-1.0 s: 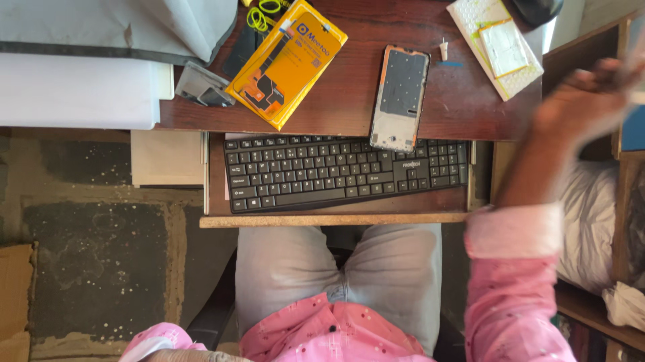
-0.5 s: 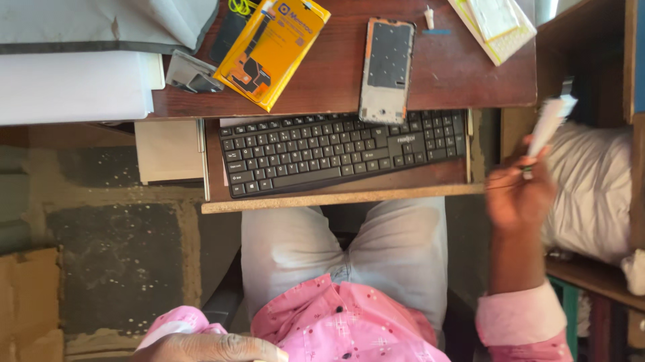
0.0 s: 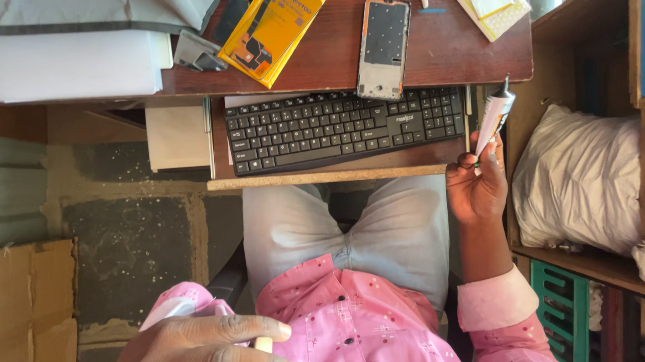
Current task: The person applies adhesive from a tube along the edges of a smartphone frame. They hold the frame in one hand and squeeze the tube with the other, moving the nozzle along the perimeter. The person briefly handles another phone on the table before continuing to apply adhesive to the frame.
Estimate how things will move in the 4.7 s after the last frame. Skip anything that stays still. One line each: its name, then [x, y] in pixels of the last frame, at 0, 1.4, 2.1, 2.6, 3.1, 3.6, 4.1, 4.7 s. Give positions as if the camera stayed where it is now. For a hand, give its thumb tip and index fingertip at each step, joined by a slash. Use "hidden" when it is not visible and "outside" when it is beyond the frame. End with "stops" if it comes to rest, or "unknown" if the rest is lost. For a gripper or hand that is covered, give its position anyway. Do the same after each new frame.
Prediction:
white adhesive tube with black nozzle: [494, 119] [480, 136] [480, 139] [502, 131] [500, 130] [498, 129] [500, 131] [506, 123]
cream-colored phone: [262, 346] [270, 344] [270, 334] [277, 317] [270, 319] [266, 327] [268, 314] [242, 334]
left hand: [237, 352]/[265, 349] [250, 352]/[254, 352] [249, 358]/[248, 357] outside/[256, 353] [254, 361]/[249, 351] [239, 361]/[236, 352] [237, 353]/[242, 345] [227, 340]/[241, 325]
right hand: [495, 148]/[494, 134] [491, 148]/[471, 150] [493, 148]/[486, 138] [510, 144]/[492, 146] [502, 143]/[487, 146] [502, 143]/[484, 144] [496, 147]/[484, 139] [498, 145]/[489, 135]

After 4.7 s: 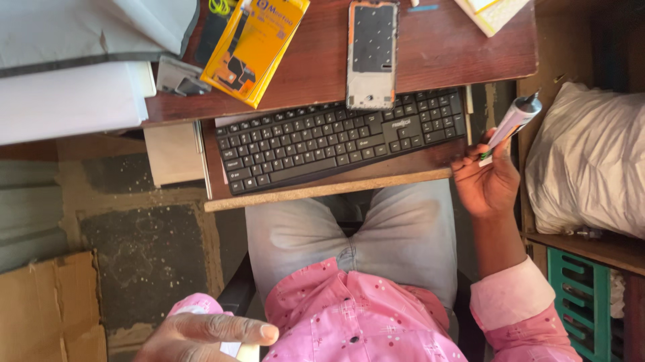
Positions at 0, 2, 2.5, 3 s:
white adhesive tube with black nozzle: [512, 123] [486, 131] stops
right hand: [505, 145]/[494, 136] [485, 151]/[480, 138] [480, 151]/[478, 137] [482, 152]/[471, 141]

